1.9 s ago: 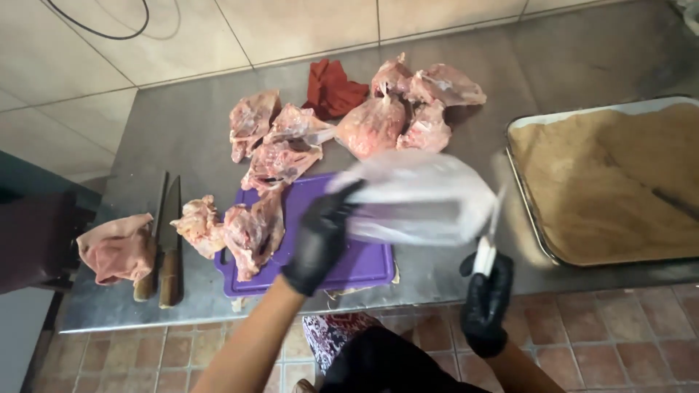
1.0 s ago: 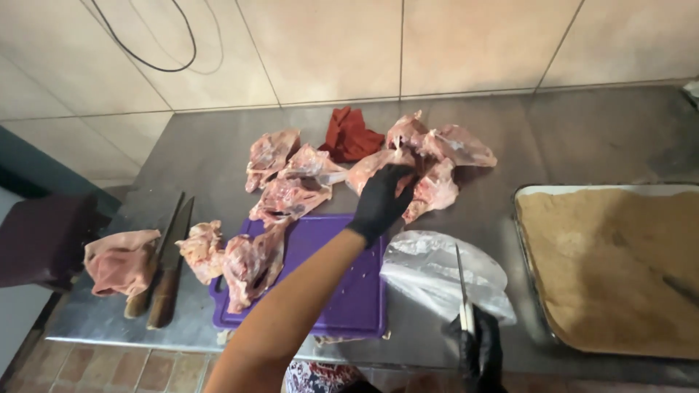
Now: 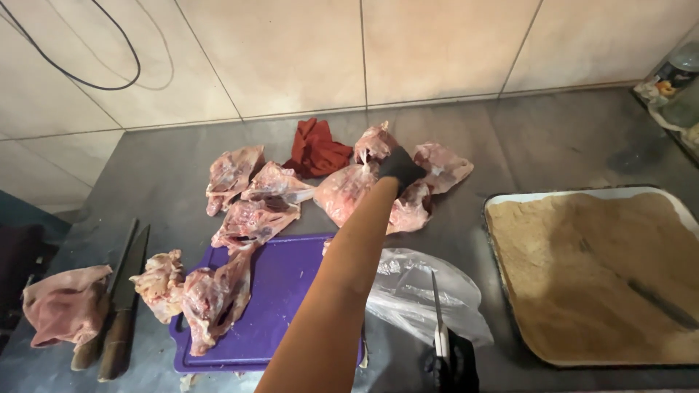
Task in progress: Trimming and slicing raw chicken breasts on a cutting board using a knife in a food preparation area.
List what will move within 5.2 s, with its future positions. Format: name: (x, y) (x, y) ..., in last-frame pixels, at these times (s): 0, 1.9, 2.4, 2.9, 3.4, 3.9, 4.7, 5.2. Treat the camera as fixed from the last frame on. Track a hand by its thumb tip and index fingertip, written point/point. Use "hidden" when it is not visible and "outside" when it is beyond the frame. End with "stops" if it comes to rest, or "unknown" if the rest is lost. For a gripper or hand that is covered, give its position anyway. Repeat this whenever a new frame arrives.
white-handled knife: (439, 321) hidden hidden (408, 315) (389, 322) (381, 327) (374, 332) (372, 334)
raw bone-in chicken breast: (440, 167) (278, 309) (278, 309) (278, 309) (278, 309) (286, 307) (288, 319) (290, 313)
left hand: (427, 163)/(399, 152) (258, 208)/(251, 194) (131, 297)/(118, 294) (112, 311)/(105, 303) (236, 342)/(224, 320) (262, 311)/(250, 292) (262, 324)/(251, 317) (257, 315)/(252, 325)

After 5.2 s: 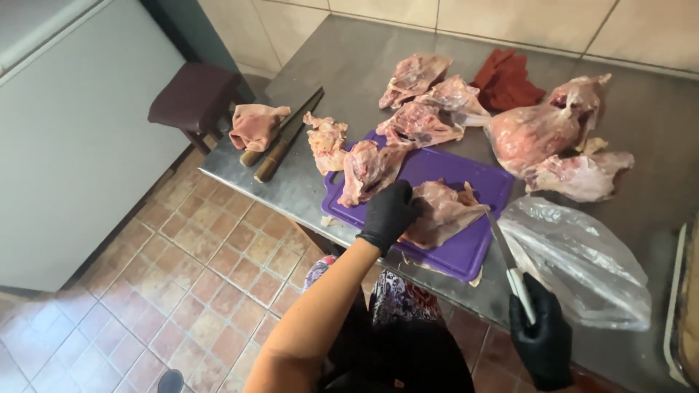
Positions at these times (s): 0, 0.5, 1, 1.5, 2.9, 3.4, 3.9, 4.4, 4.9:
white-handled knife: (511, 266) (501, 259) (414, 253) (403, 261) (407, 287) (434, 252) (434, 248) (404, 225) (397, 232)
raw bone-in chicken breast: (442, 213) (435, 217) (423, 221) (416, 221) (419, 220) (432, 196) (415, 180) (421, 193) (417, 202)
left hand: (414, 201)/(407, 206) (401, 210)/(399, 223) (393, 222)/(393, 225) (376, 221)/(379, 223) (372, 216)/(377, 223) (410, 185)/(417, 187) (402, 192)/(402, 193) (396, 190)/(399, 187) (387, 196)/(389, 193)
right hand: (514, 299)/(529, 278) (508, 296)/(513, 271) (428, 294)/(422, 256) (418, 305)/(412, 263) (426, 325)/(413, 284) (447, 296)/(448, 261) (439, 288)/(446, 256) (403, 248)/(407, 220) (400, 261)/(404, 230)

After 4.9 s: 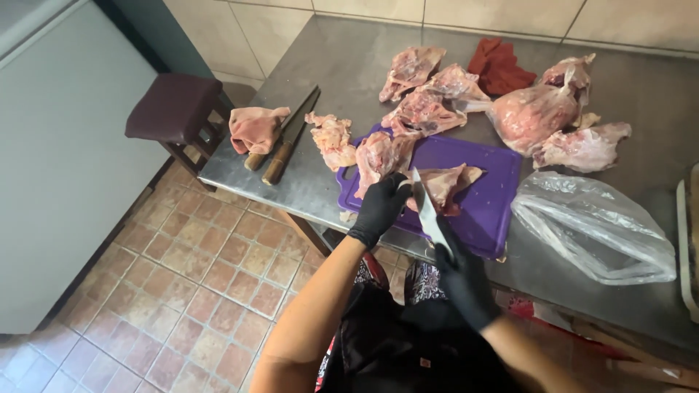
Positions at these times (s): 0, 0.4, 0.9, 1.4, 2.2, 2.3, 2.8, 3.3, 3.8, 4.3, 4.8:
white-handled knife: (430, 218) (425, 220) (467, 208) (457, 190) (437, 225) (447, 238) (486, 252) (522, 254) (528, 272) (493, 242) (467, 234)
raw bone-in chicken breast: (443, 187) (438, 192) (458, 168) (457, 169) (452, 174) (452, 174) (452, 174) (460, 184) (453, 206) (452, 209) (450, 211)
strip of chicken skin: hidden hidden (425, 196) (381, 212) (377, 223) (346, 203) hidden hidden hidden hidden hidden
left hand: (411, 184)/(410, 182) (394, 184)/(400, 185) (428, 199)/(431, 198) (380, 211)/(379, 200) (371, 222)/(374, 218) (347, 202)/(354, 191) (325, 131)/(332, 117) (461, 165)/(489, 159) (448, 189)/(443, 179) (448, 205)/(442, 203) (448, 171)/(466, 198)
right hand: (436, 246)/(438, 215) (435, 250)/(432, 220) (480, 240)/(476, 211) (473, 217)/(464, 190) (468, 260)/(447, 225) (479, 273)/(461, 237) (505, 286)/(507, 258) (525, 285)/(522, 276) (533, 299)/(538, 266) (498, 274)/(493, 243) (483, 277)/(473, 254)

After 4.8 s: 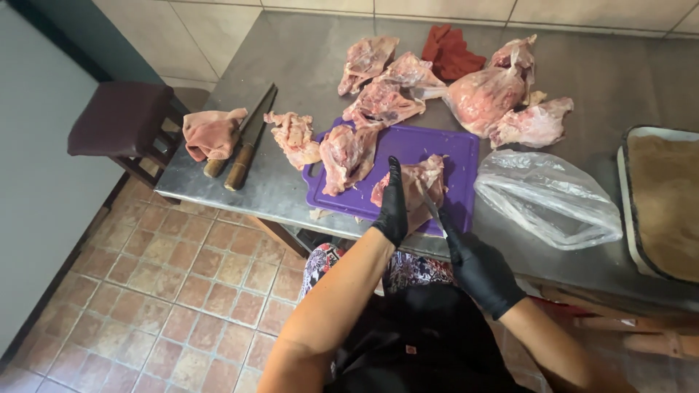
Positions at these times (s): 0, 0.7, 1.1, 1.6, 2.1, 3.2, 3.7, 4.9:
white-handled knife: (435, 213) (424, 227) (430, 230) hidden hidden (544, 257) (519, 260) (497, 229)
raw bone-in chicken breast: (415, 191) (404, 181) (409, 180) (409, 193) (408, 189) (405, 191) (412, 189) (438, 183)
left hand: (409, 152)/(429, 176) (376, 161)/(401, 174) (386, 180)/(413, 176) (382, 168)/(412, 177) (418, 204)/(414, 191) (499, 248)/(510, 227) (420, 202)/(442, 181) (436, 196)/(443, 160)
right hand: (453, 253)/(442, 231) (444, 269)/(430, 230) (447, 253)/(442, 235) (562, 256)/(562, 226) (547, 255)/(549, 227) (560, 274)/(554, 257) (539, 292)/(536, 263) (507, 264)/(510, 232)

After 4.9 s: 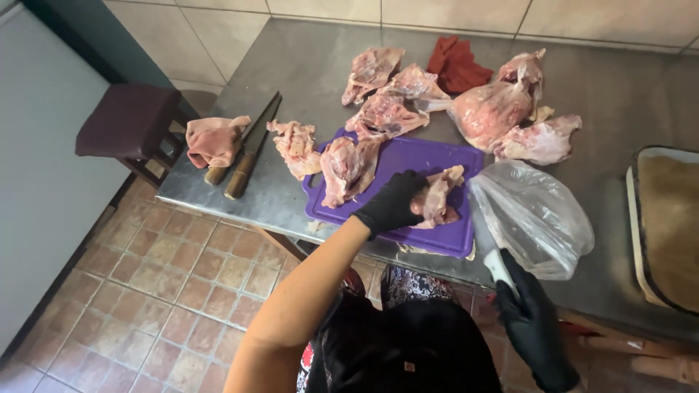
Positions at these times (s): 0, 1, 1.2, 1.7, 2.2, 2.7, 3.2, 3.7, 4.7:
white-handled knife: (491, 251) (433, 213) (437, 230) (426, 240) (417, 246) (475, 298) (504, 292) (484, 252) (433, 190)
raw bone-in chicken breast: (435, 199) (433, 196) (434, 195) (432, 194) (433, 190) (415, 200) (426, 195) (430, 188) (435, 192)
small chicken meat trimming: hidden hidden hidden hidden (428, 204) (506, 243) (513, 230) (521, 214) (521, 214)
left hand: (431, 214)/(439, 178) (415, 212)/(415, 193) (415, 211)/(413, 193) (415, 212)/(410, 194) (431, 207)/(428, 204) (510, 233)/(505, 234) (450, 217)/(436, 169) (421, 193)/(414, 195) (420, 191)/(408, 178)
right hand: (500, 288)/(504, 255) (448, 229)/(442, 207) (450, 252)/(446, 226) (424, 256)/(424, 227) (415, 240)/(412, 232) (495, 322)/(488, 295) (515, 316)/(514, 291) (490, 280)/(496, 249) (436, 216)/(436, 189)

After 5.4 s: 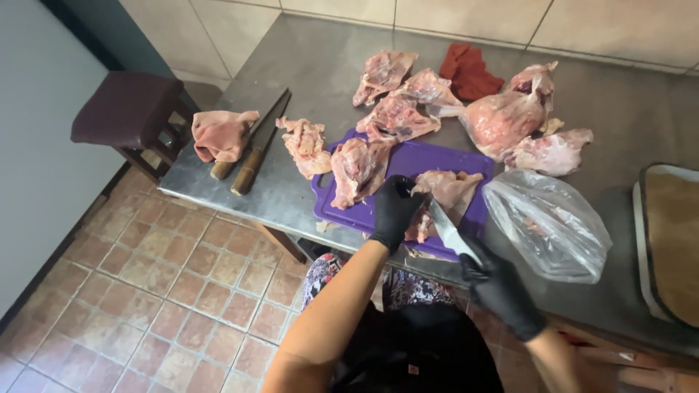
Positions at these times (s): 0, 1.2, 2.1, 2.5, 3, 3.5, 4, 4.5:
white-handled knife: (452, 238) (461, 219) (448, 230) (473, 232) (440, 217) (443, 221) (446, 228) (452, 239)
left hand: (426, 196)/(415, 189) (434, 199)/(419, 194) (426, 200)/(418, 196) (425, 196)/(414, 195) (424, 200)/(414, 190) (430, 198)/(423, 196) (438, 197)/(431, 192) (435, 181)/(427, 170)
right hand: (464, 259)/(459, 234) (474, 245)/(473, 220) (449, 255)/(448, 228) (491, 264)/(477, 224) (442, 232)/(437, 213) (441, 223)/(429, 206) (446, 225)/(434, 213) (466, 245)/(457, 229)

